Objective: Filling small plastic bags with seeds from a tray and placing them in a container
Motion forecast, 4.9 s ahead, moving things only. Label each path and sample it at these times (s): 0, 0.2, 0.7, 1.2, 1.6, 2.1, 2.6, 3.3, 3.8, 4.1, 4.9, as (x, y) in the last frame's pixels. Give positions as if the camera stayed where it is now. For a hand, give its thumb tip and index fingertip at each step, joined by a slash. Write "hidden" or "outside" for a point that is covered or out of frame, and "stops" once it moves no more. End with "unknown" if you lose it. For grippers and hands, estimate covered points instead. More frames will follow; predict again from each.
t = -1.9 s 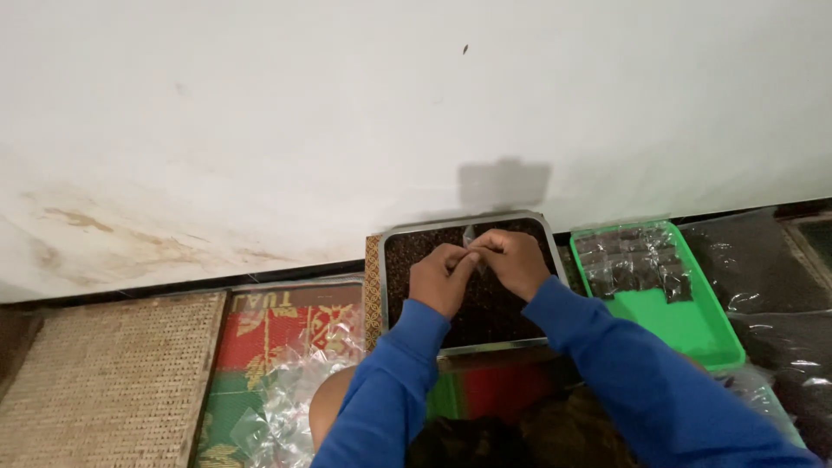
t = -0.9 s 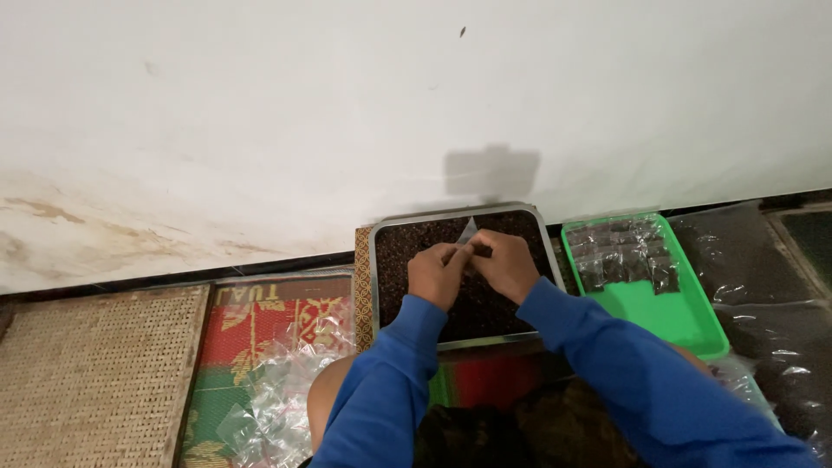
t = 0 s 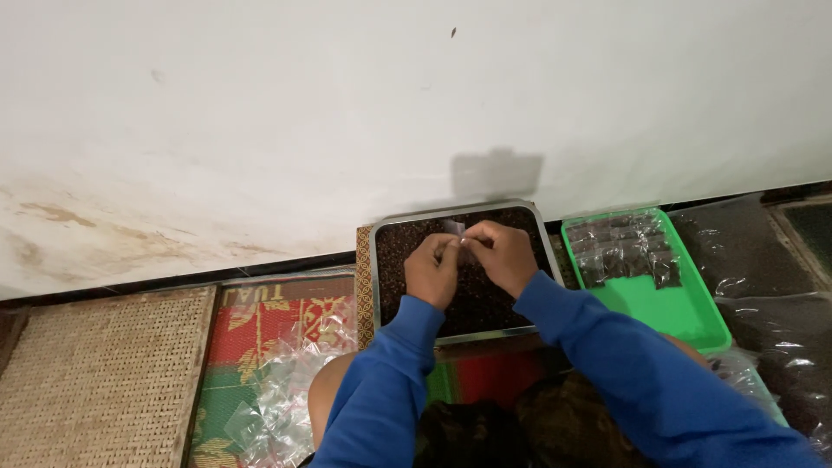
small clear plastic bag: (456, 235) (461, 232) (462, 237) (453, 239) (443, 240) (453, 247) (456, 250) (447, 243) (455, 246) (458, 248) (442, 247)
left hand: (454, 240)/(458, 238) (470, 242)/(460, 244) (450, 248)/(450, 231) (452, 247)/(456, 235) (432, 236)/(434, 229) (440, 241)/(443, 234) (447, 244)/(451, 240) (432, 233)/(435, 226) (440, 237)/(445, 229) (448, 241)/(452, 234) (427, 236)/(431, 228)
right hand: (466, 235)/(463, 232) (466, 244)/(462, 240) (461, 241)/(461, 239) (462, 239)/(455, 237) (475, 298)/(488, 256) (475, 271)/(473, 264) (465, 243)/(452, 229) (463, 310)/(454, 268) (484, 251)/(482, 240) (466, 239)/(463, 228) (462, 304)/(457, 262)

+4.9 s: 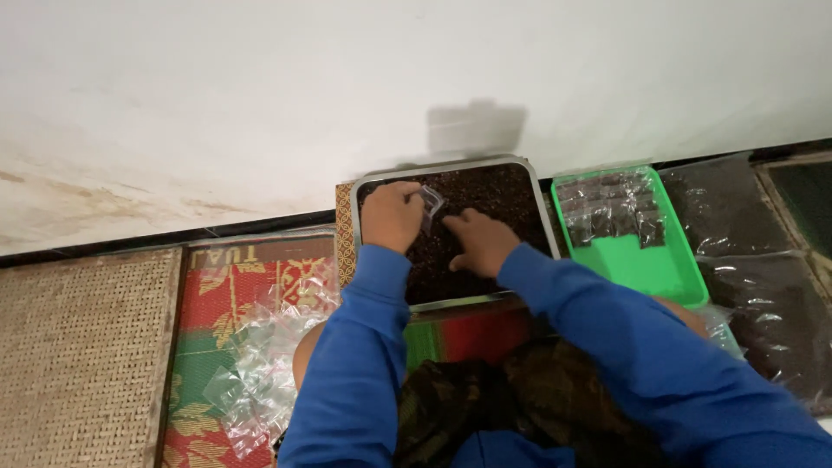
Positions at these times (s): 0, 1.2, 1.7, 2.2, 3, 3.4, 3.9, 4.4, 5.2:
small clear plastic bag: (430, 205) (438, 213) (427, 201) (428, 204) (442, 218) (441, 217) (433, 194) (454, 183) (438, 213)
left hand: (415, 194)/(418, 185) (428, 200)/(431, 190) (412, 195)/(420, 181) (407, 195)/(411, 182) (432, 206)/(438, 190) (426, 203)/(440, 194) (420, 178)/(426, 172) (465, 203)/(458, 180) (435, 221)/(425, 215)
right hand: (451, 266)/(446, 221) (462, 201)/(437, 179) (449, 267)/(443, 223) (459, 230)/(459, 226) (457, 198)/(443, 191) (459, 216)/(443, 192) (448, 194)/(445, 190) (464, 177)/(463, 174) (468, 200)/(459, 190)

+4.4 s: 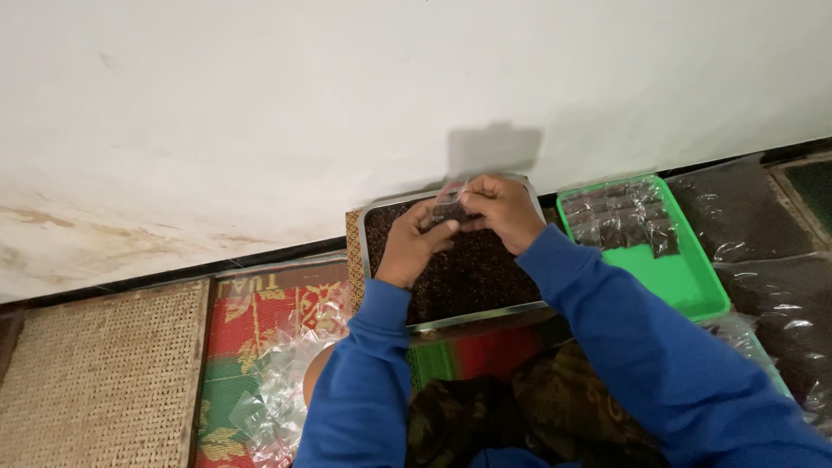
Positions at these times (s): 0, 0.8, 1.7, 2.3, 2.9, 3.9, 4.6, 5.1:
small clear plastic bag: (450, 204) (440, 233) (442, 242) (439, 242) (439, 231) (443, 226) (439, 219) (436, 213)
left hand: (460, 222)/(453, 201) (437, 241)/(428, 236) (444, 252)/(439, 244) (449, 252)/(442, 242) (451, 246)/(444, 233) (452, 239)/(445, 225) (453, 229)/(447, 216) (451, 216)/(443, 203)
right hand: (460, 197)/(459, 195) (467, 219)/(458, 210) (461, 240)/(451, 228) (456, 240)/(445, 239) (455, 230)/(448, 226) (462, 236)/(457, 225) (460, 225)/(459, 212) (458, 203)/(456, 201)

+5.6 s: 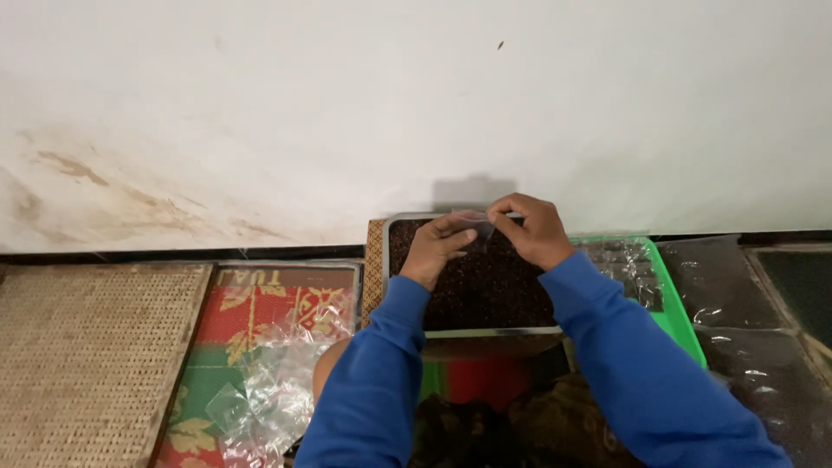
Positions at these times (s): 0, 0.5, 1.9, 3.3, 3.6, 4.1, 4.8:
small clear plastic bag: (473, 229) (479, 235) (474, 244) (653, 298) (614, 309) (589, 295) (583, 308)
left hand: (480, 231)/(475, 219) (488, 248)/(477, 232) (481, 263)/(467, 260) (373, 349)/(368, 332) (368, 352)/(364, 333) (376, 351)/(370, 329) (383, 343)/(374, 327)
right hand: (492, 214)/(489, 214) (492, 205)/(492, 211) (483, 229)/(480, 234) (658, 301)/(659, 299) (616, 310)/(615, 311) (588, 296)/(590, 279) (571, 324)/(580, 331)

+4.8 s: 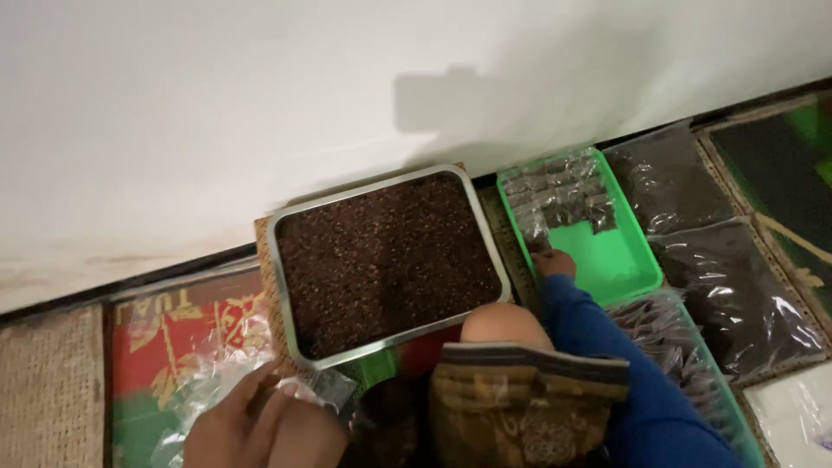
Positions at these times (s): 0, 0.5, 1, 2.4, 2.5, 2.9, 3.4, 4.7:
small clear plastic bag: hidden hidden hidden hidden (288, 398) (230, 413) (274, 287) (359, 226)
left hand: (289, 390)/(280, 364) (251, 397)/(252, 390) (316, 435)/(282, 417) (305, 393)/(294, 397) (288, 408)/(278, 388) (233, 415)/(222, 403) (227, 297)/(205, 261) (341, 227)/(334, 216)
right hand: (529, 253)/(539, 257) (541, 191)/(544, 191) (406, 269)/(403, 248) (402, 252)/(397, 236) (405, 251)/(398, 234) (395, 249)/(389, 232) (346, 264)/(337, 249) (368, 207)/(366, 210)

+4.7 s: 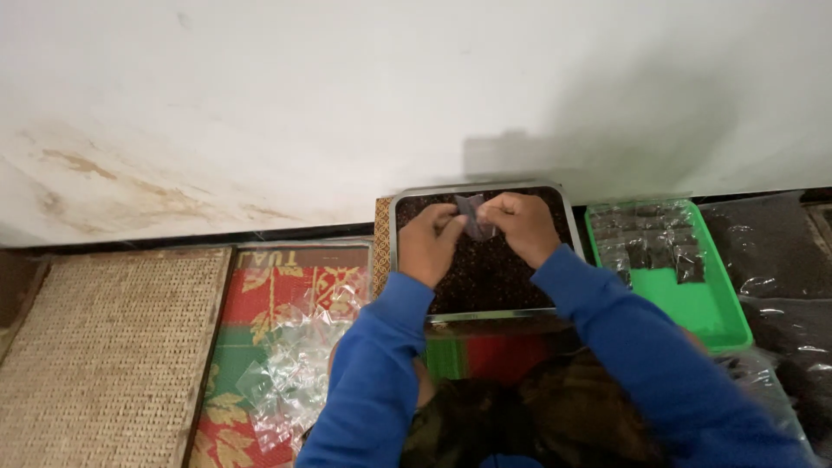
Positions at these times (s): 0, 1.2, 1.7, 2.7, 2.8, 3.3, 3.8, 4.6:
small clear plastic bag: (473, 217) (467, 221) (477, 209) (471, 216) (471, 215) (438, 204) (440, 207) (475, 226)
left hand: (461, 213)/(454, 206) (453, 213)/(463, 217) (480, 218)/(469, 217) (474, 228)/(481, 213) (474, 225)/(481, 210) (427, 205)/(431, 196) (430, 208)/(433, 199) (465, 220)/(465, 215)
right hand: (483, 204)/(479, 206) (479, 213)/(473, 226) (474, 216)/(472, 223) (487, 218)/(483, 221) (486, 217)/(476, 213) (478, 243)/(488, 219) (465, 286)/(461, 251) (489, 209)/(486, 207)

